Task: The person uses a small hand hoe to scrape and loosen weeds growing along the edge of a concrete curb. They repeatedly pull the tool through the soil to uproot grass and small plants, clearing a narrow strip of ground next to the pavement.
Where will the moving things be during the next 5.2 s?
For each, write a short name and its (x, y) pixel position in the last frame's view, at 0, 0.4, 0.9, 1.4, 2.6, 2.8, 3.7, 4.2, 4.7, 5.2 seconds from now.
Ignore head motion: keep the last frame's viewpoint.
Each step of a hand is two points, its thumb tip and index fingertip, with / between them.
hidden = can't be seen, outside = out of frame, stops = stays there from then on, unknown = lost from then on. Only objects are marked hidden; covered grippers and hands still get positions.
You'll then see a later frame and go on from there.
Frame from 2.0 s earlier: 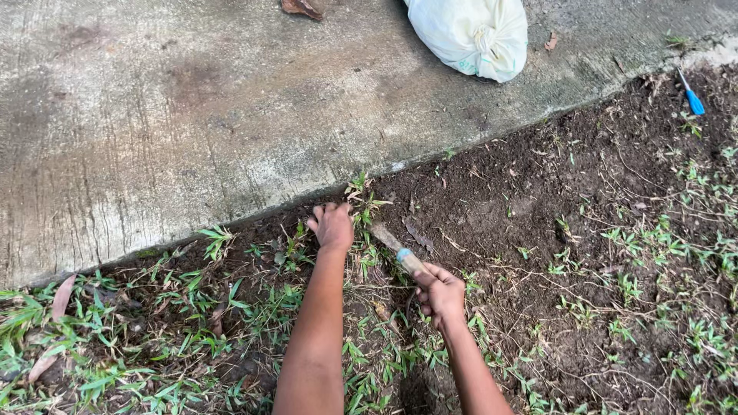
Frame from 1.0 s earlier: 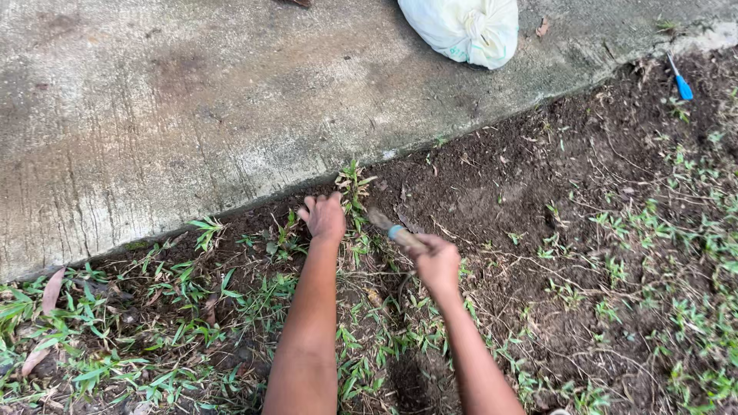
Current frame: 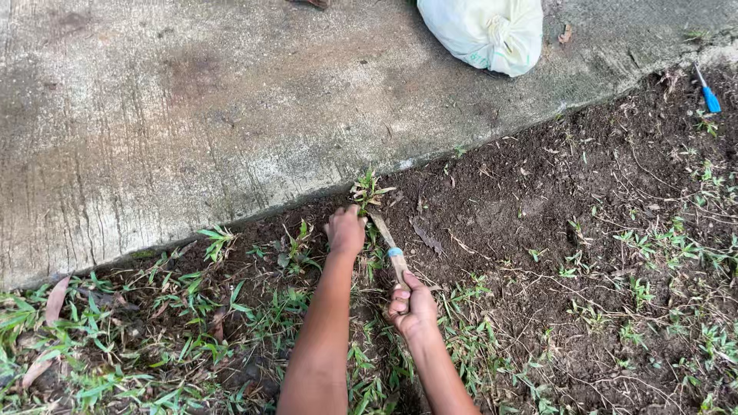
wooden-handled weeding blade with blue collar: (395, 254) (423, 248) (409, 256) (399, 242) (422, 250) (420, 250) (409, 246) (402, 241) (411, 235) (392, 237)
left hand: (362, 222)/(358, 210) (349, 218)/(346, 212) (371, 211)/(368, 209) (354, 242)/(352, 240) (373, 202)/(380, 189) (374, 209)/(377, 210) (374, 208)/(381, 204) (365, 205)/(363, 210) (318, 216)/(307, 214) (361, 188)/(367, 184)
right hand: (407, 274)/(400, 270) (444, 269)/(442, 259) (422, 278)/(423, 270) (409, 266)/(414, 249) (447, 264)/(444, 260) (444, 263)/(442, 258) (428, 261)/(427, 257) (415, 268)/(419, 253) (431, 252)/(430, 242) (406, 259)/(408, 249)

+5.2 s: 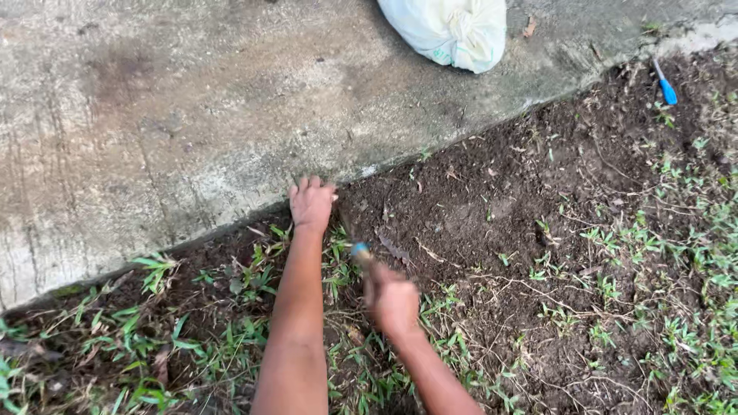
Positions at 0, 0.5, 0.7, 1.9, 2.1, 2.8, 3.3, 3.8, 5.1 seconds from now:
wooden-handled weeding blade with blue collar: (360, 250) (384, 253) (368, 255) (349, 266) (347, 291) (356, 265) (352, 246) (375, 269) (381, 260)
left hand: (324, 195)/(330, 190) (318, 204)/(316, 203) (320, 204)/(320, 209) (270, 243)/(269, 244) (270, 242)/(275, 236) (303, 256)/(303, 243) (301, 269)/(306, 247) (311, 223)/(317, 208) (278, 215)/(274, 209)
right hand: (376, 273)/(378, 262) (415, 271)/(412, 261) (386, 270)/(386, 262) (365, 293)/(358, 279) (367, 313)/(354, 294) (373, 284)/(371, 268) (360, 259)/(362, 242) (400, 286)/(398, 274) (403, 272)/(401, 264)

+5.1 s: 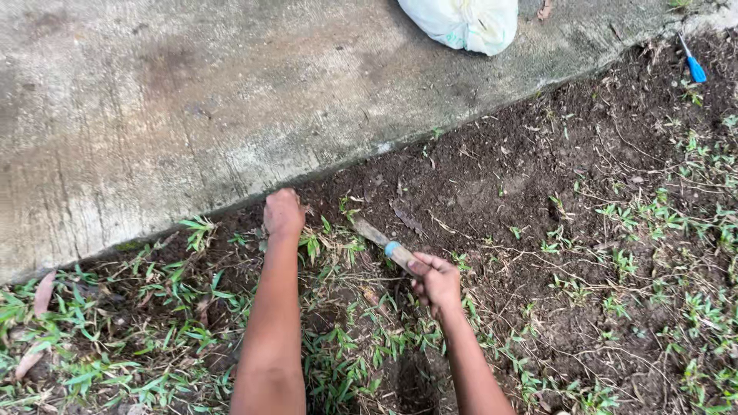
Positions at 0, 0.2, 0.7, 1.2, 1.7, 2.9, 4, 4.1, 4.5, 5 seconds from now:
wooden-handled weeding blade with blue collar: (392, 249) (388, 250) (381, 256) (349, 244) (389, 245) (372, 245) (365, 241) (355, 243) (299, 283) (334, 233)
left hand: (298, 209)/(294, 204) (321, 222)/(317, 203) (337, 217)/(338, 213) (315, 215)/(315, 216) (303, 201)/(305, 195) (332, 199)/(335, 215) (300, 240)/(299, 239) (304, 251)/(305, 249) (295, 256)/(292, 251) (310, 251)/(307, 250)
right hand: (412, 261)/(411, 254) (409, 265)/(409, 256) (400, 274)/(401, 265) (362, 266)/(360, 257) (413, 259)/(409, 251) (387, 258)/(393, 249) (386, 263)/(390, 250) (377, 262)/(381, 248) (345, 291)/(338, 278) (365, 252)/(365, 239)

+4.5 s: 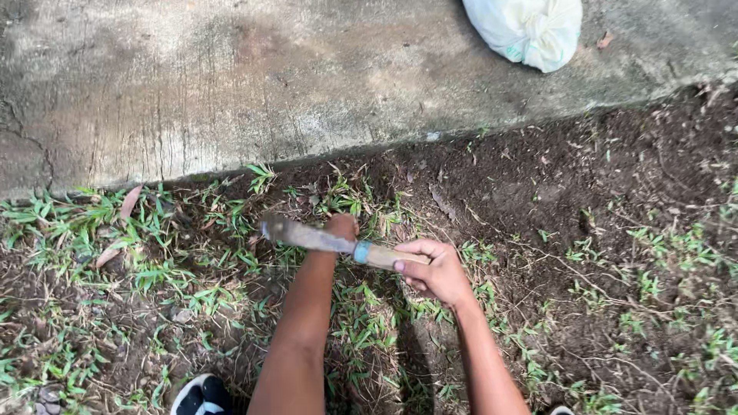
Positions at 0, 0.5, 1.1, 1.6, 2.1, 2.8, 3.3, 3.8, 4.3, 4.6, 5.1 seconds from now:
wooden-handled weeding blade with blue collar: (361, 251) (395, 217) (430, 221) (440, 231) (432, 228) (435, 238) (420, 220) (421, 243) (445, 262) (442, 264) (434, 268)
left hand: (353, 241)/(351, 237) (367, 239)/(363, 238) (358, 234)/(359, 234) (387, 197)/(388, 193) (386, 201)/(384, 203) (385, 208)/(387, 207) (371, 198)/(373, 191) (370, 239)/(378, 219) (374, 246)/(383, 223) (382, 250)/(391, 230) (394, 251)/(396, 231)
right hand: (399, 265)/(395, 253) (420, 238)/(422, 227) (451, 237)/(454, 227) (459, 244)/(460, 241) (445, 246)/(447, 239) (457, 253)/(456, 250) (435, 240)/(435, 231) (442, 268)/(439, 260) (462, 282)/(464, 269) (458, 282)/(459, 273) (441, 288)/(450, 285)

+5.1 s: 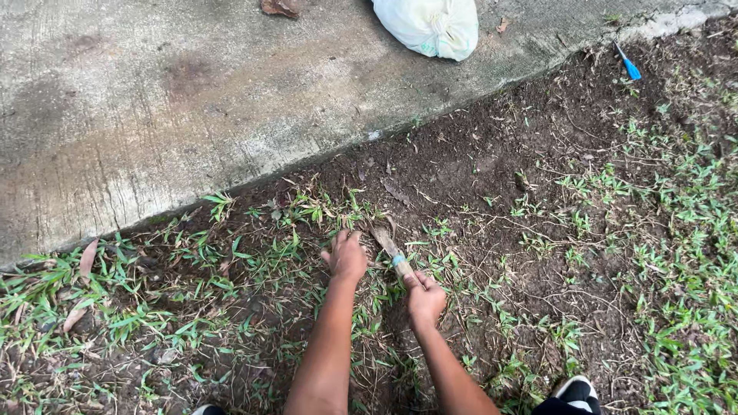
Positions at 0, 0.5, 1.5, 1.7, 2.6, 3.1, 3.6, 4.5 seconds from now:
wooden-handled weeding blade with blue collar: (399, 261) (407, 251) (412, 246) (419, 246) (392, 232) (404, 258) (388, 246) (423, 239)
left hand: (359, 252)/(357, 233) (357, 251)/(355, 234) (355, 241)/(353, 226) (356, 239)/(354, 224) (356, 234)/(353, 219) (349, 233)/(354, 217) (350, 236)/(351, 215) (366, 236)/(367, 238)
right hand: (409, 278)/(417, 274) (423, 265)/(427, 257) (428, 255)/(428, 245) (443, 257)/(443, 250) (410, 245)/(412, 235) (420, 272)/(420, 266) (399, 268)/(398, 251) (439, 258)/(440, 246)

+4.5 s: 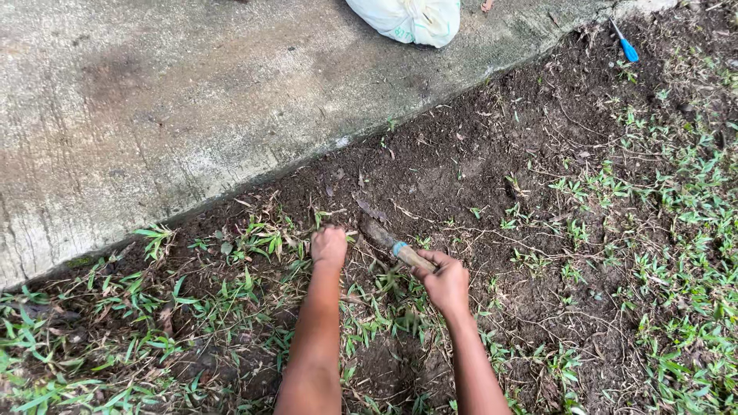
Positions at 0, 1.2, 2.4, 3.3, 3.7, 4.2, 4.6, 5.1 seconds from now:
wooden-handled weeding blade with blue collar: (399, 249) (368, 274) (393, 268) (393, 246) (363, 275) (341, 273) (340, 258) (356, 262)
left hand: (336, 237)/(338, 238) (305, 253)/(323, 238) (334, 231)/(334, 222) (286, 234)/(284, 240) (249, 246)/(248, 254) (271, 244)/(269, 233) (281, 236)/(282, 217) (303, 230)/(301, 209)
right hand: (417, 271)/(418, 256) (390, 296)/(391, 286) (420, 281)/(418, 273) (415, 261)/(417, 248) (388, 287)/(387, 279) (359, 288)/(357, 279) (358, 282)/(361, 268) (375, 270)/(380, 259)

